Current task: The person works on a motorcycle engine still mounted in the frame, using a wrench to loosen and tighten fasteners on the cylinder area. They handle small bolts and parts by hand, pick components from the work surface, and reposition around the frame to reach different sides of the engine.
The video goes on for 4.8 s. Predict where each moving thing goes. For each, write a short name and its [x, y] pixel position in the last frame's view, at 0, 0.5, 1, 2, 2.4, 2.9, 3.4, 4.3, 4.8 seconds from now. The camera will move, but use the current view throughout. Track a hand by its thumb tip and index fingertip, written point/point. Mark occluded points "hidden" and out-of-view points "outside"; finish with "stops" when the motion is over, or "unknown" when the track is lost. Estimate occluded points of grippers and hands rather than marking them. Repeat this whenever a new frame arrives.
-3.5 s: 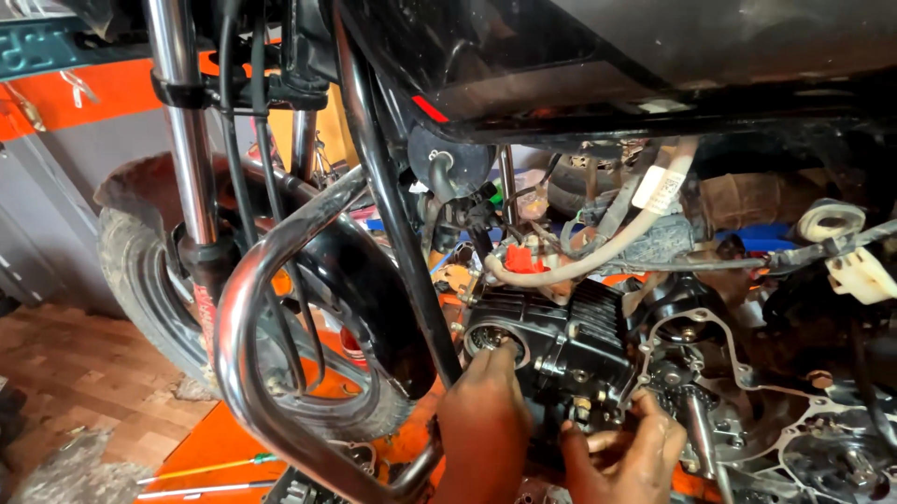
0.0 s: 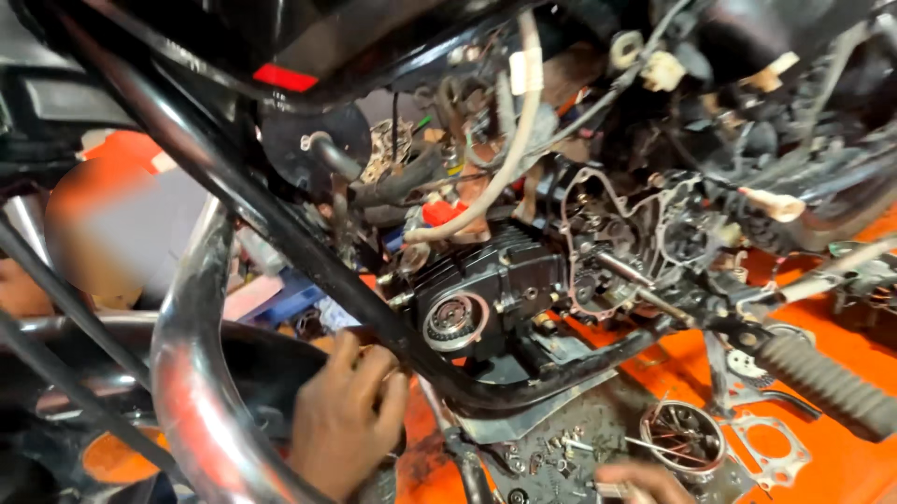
small silver bolt: hidden [585, 382] [499, 376] [600, 374] [600, 347] [656, 354] [552, 390] hidden hidden
left hand: [403, 373]/[394, 363] [428, 389]/[415, 362] [476, 410]/[480, 364] [505, 373]/[458, 369] [494, 345]/[477, 341] [494, 343]/[472, 342] [485, 361]/[455, 346] [485, 362]/[454, 346] [482, 369]/[454, 348]

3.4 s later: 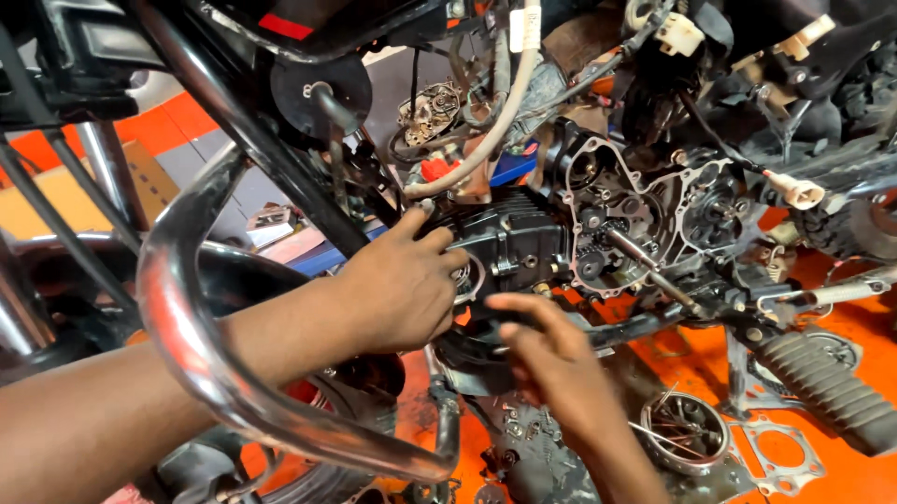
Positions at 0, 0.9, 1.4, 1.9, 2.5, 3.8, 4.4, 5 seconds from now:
small silver bolt: [502, 350] hidden hidden [552, 310] hidden [570, 296] stops
left hand: [441, 313]/[418, 296] [438, 312]/[414, 295] [436, 319]/[415, 297] [448, 306]/[430, 289] [452, 306]/[438, 286] [455, 296]/[436, 291] [463, 289]/[456, 282] [455, 278]/[447, 276]
right hand: [511, 326]/[495, 303] [456, 314]/[457, 293] [457, 312]/[457, 291] [566, 303]/[551, 296] [587, 278]/[578, 253] [565, 274]/[568, 285] [571, 276]/[572, 279] [572, 275]/[569, 277]

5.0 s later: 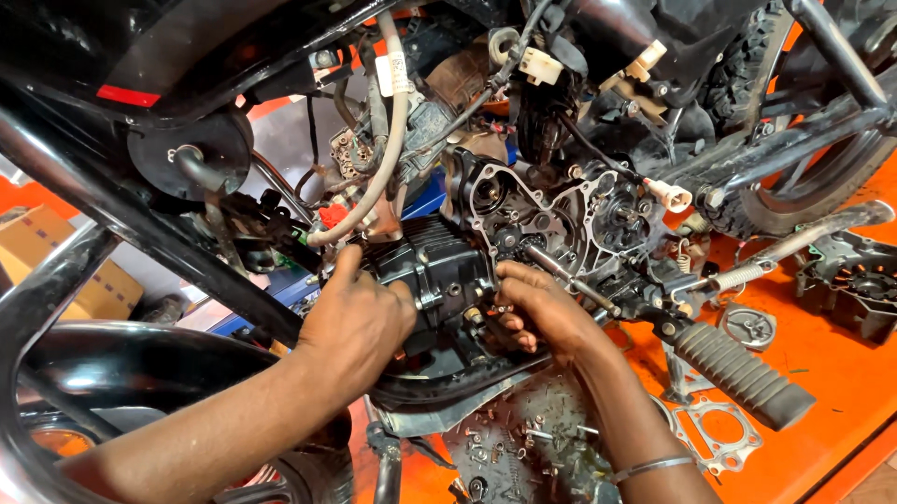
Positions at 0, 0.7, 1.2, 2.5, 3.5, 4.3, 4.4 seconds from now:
small silver bolt: [503, 308] [504, 307] [504, 308] [496, 317] hidden [496, 297] [485, 300]
left hand: [379, 315]/[370, 314] [384, 323]/[375, 326] [392, 321]/[381, 330] [383, 314]/[383, 321] [389, 313]/[376, 322] [389, 311]/[382, 312] [389, 312]/[382, 314]
right hand: [498, 290]/[496, 293] [501, 288]/[499, 291] [501, 293]/[497, 289] [501, 299]/[485, 275] [499, 293]/[488, 279] [500, 302]/[504, 295] [487, 308]/[487, 297]

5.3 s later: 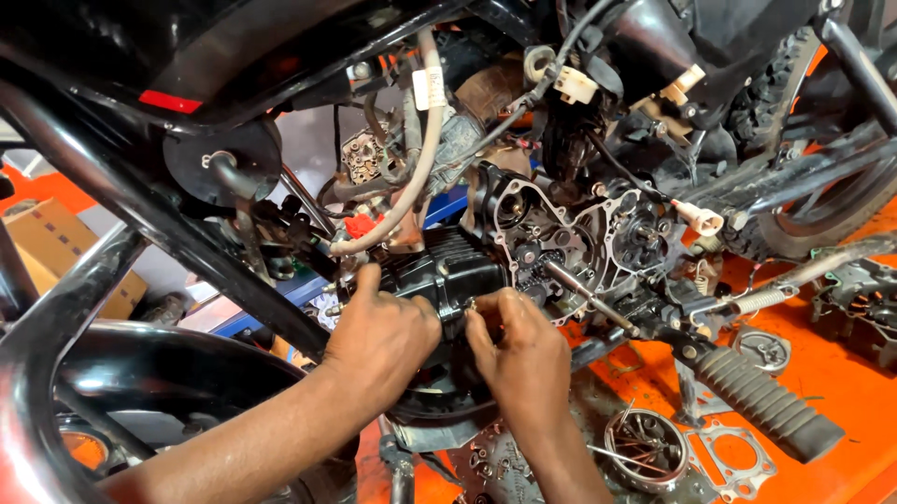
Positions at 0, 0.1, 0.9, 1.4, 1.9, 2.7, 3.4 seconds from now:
small silver bolt: [471, 304] [469, 302] [441, 315] [443, 314] [451, 313] [477, 318] [500, 323]
right hand: [471, 312]/[486, 307] [469, 315]/[484, 309] [449, 324]/[457, 312] [450, 318]/[461, 311] [453, 310]/[475, 308] [457, 302]/[475, 304] [509, 338]/[510, 334]

